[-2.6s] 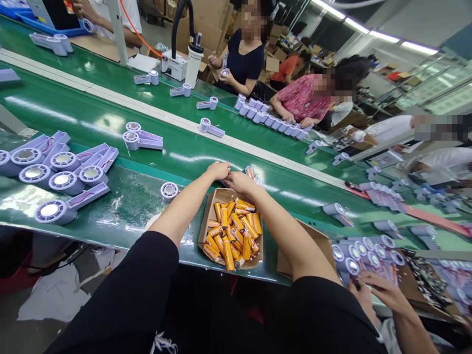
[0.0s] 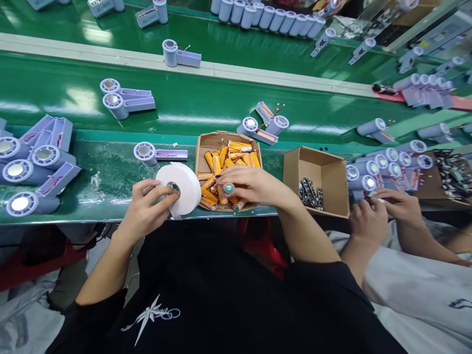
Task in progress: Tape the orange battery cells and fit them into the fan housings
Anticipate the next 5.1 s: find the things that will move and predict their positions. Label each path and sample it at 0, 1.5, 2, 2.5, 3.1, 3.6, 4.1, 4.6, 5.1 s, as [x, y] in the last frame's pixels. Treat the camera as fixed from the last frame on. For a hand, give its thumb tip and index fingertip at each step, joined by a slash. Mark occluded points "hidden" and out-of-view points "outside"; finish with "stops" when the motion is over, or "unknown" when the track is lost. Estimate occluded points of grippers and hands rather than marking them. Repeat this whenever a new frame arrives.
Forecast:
white tape roll: [178, 189] [162, 196] [162, 195] [162, 195] [162, 195] [162, 195] [161, 195] [171, 201] [154, 194]
lavender fan housing: [157, 153] [157, 153] [178, 136] [195, 129] [212, 121] [216, 119] [223, 117] [261, 118] [261, 118]
orange battery cell: [229, 188] [249, 174] [287, 193] [257, 139] [223, 118] [223, 123] [232, 123] [269, 125] [269, 125]
left hand: [166, 200]/[181, 195] [162, 189]/[165, 179] [164, 140]/[171, 139] unknown
right hand: [222, 193]/[214, 194] [241, 183]/[257, 163] [284, 196]/[303, 191] [249, 138]/[261, 121] [220, 121]/[218, 107] [219, 127]/[216, 119] [227, 120]/[225, 117] [186, 234]/[190, 230] [212, 187]/[207, 180]

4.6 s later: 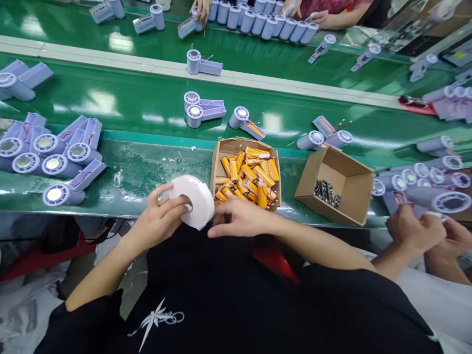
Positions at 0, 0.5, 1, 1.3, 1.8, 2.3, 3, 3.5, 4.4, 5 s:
white tape roll: [190, 202] [179, 193] [191, 191] [196, 191] [204, 197] [214, 194] [226, 192] [172, 177] stops
lavender fan housing: [204, 114] [204, 114] [204, 114] [204, 114] [204, 114] [204, 114] [204, 114] [204, 114] [268, 114] [237, 107]
orange battery cell: hidden hidden hidden hidden [277, 196] [262, 191] [326, 147] [423, 102] [364, 159] [328, 177]
left hand: [179, 213]/[189, 209] [177, 208]/[184, 200] [181, 206]/[192, 201] [185, 206]/[196, 200] [185, 207]/[204, 202] [190, 203]/[211, 203] [217, 209]/[234, 194] [172, 200]/[177, 184] [236, 124]/[242, 122] [222, 117]/[221, 115]
right hand: [205, 236]/[206, 232] [228, 191]/[222, 184] [236, 204]/[226, 187] [240, 220]/[231, 207] [250, 195]/[240, 179] [233, 200]/[227, 184] [246, 177]/[258, 154] [310, 153]/[319, 134] [271, 172]/[269, 155] [262, 171]/[263, 153]

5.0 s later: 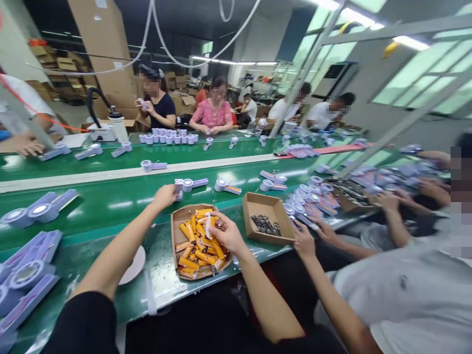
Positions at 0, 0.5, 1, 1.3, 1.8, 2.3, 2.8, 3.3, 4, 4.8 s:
white tape roll: [133, 265] [133, 265] [133, 265] [133, 265] [133, 265] [133, 265] [133, 265] [143, 259] [142, 256] [154, 261]
lavender fan housing: [178, 192] [166, 201] [174, 204] [176, 204] [179, 203] [182, 203] [205, 194] stops
orange battery cell: [211, 227] [208, 227] [206, 205] [183, 193] [183, 198] [200, 195] [219, 191] stops
left hand: [176, 196]/[176, 194] [158, 204]/[160, 207] [165, 205]/[164, 206] [171, 201]/[171, 202] [175, 199]/[176, 200] [178, 197]/[180, 199] [152, 227]/[152, 219] [137, 277]/[141, 265] [139, 275]/[146, 261] [146, 277]/[158, 265]
right hand: [208, 229]/[208, 214] [205, 230]/[204, 215] [200, 209]/[201, 196] [179, 199]/[177, 188] [181, 207]/[177, 198] [181, 211]/[180, 207] [205, 206]/[201, 206] [161, 296]/[166, 294] [193, 236]/[189, 241] [189, 229]/[180, 220]

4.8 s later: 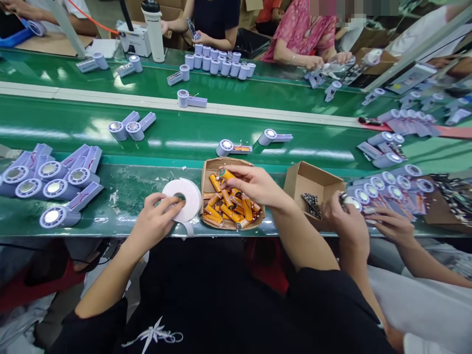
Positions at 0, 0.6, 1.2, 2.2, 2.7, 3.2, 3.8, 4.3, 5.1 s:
white tape roll: [181, 201] [196, 207] [195, 225] hidden hidden [165, 192] stops
lavender fan housing: [274, 138] [274, 138] [274, 138] [319, 126] [251, 117] [213, 137] [211, 143] [215, 140] [222, 141]
orange battery cell: [228, 176] [217, 195] [302, 175] [326, 206] [344, 229] [270, 146] [218, 136] [222, 140] [228, 146]
left hand: [172, 210]/[184, 204] [182, 213]/[196, 213] [181, 231]/[194, 228] [298, 136]/[293, 132] [229, 118]/[229, 123] [206, 139]/[201, 139] [211, 135]/[209, 137] [214, 134]/[212, 137] [211, 140]/[213, 130]
right hand: [227, 180]/[215, 168] [212, 200]/[208, 199] [303, 175]/[299, 162] [342, 200]/[318, 194] [288, 234]/[276, 214] [264, 147]/[262, 131] [215, 143]/[214, 133] [216, 149]/[213, 140] [230, 151]/[228, 146]

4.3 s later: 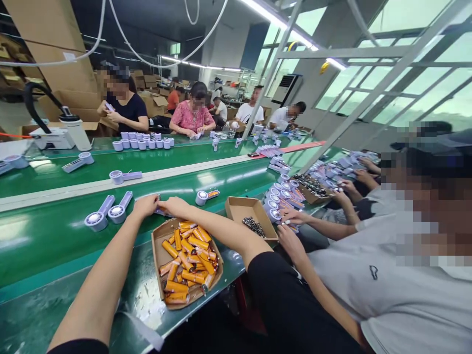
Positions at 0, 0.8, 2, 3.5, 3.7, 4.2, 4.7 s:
white tape roll: [107, 306] [107, 306] [84, 310] [141, 286] [136, 290] [153, 288] [157, 288]
lavender fan housing: [159, 209] [166, 208] [209, 195] stops
orange battery cell: [166, 207] [173, 209] [216, 197] stops
orange battery cell: hidden hidden hidden hidden [172, 246] [180, 260] [178, 258]
left hand: [158, 202]/[157, 205] [156, 210]/[156, 200] [107, 320]/[93, 313] [136, 307]/[142, 294] [132, 310]/[139, 297] [144, 306]/[159, 292] [145, 309]/[165, 292]
right hand: [164, 215]/[158, 207] [177, 212]/[174, 207] [171, 281]/[166, 275] [168, 271]/[163, 270] [168, 248]/[169, 242] [165, 285]/[176, 259] [163, 273]/[180, 263]

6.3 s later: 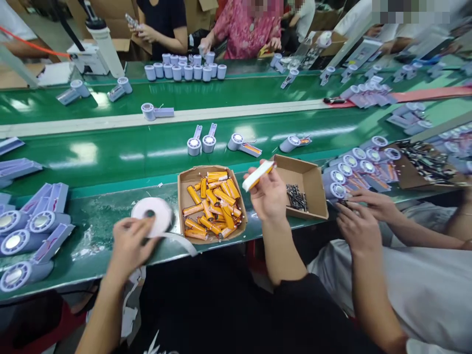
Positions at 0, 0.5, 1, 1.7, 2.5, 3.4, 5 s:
white tape roll: [151, 216] [165, 199] [165, 199] [165, 199] [165, 199] [166, 198] hidden
lavender fan housing: [195, 143] [195, 143] [196, 144] [182, 159] [189, 160] [198, 147] [211, 153]
orange battery cell: [258, 176] [220, 211] [214, 216] [210, 156] [194, 156] hidden [219, 152]
left hand: [159, 237]/[162, 223] [189, 161]/[189, 152] [187, 153]/[194, 148] [178, 153]/[180, 153] [188, 153]/[190, 153] [151, 204]/[164, 201] unknown
right hand: [263, 170]/[262, 160] [221, 214]/[227, 198] [211, 219]/[214, 198] [204, 162]/[209, 148] [192, 164]/[190, 156] [200, 147]/[200, 145] [200, 287]/[212, 279]

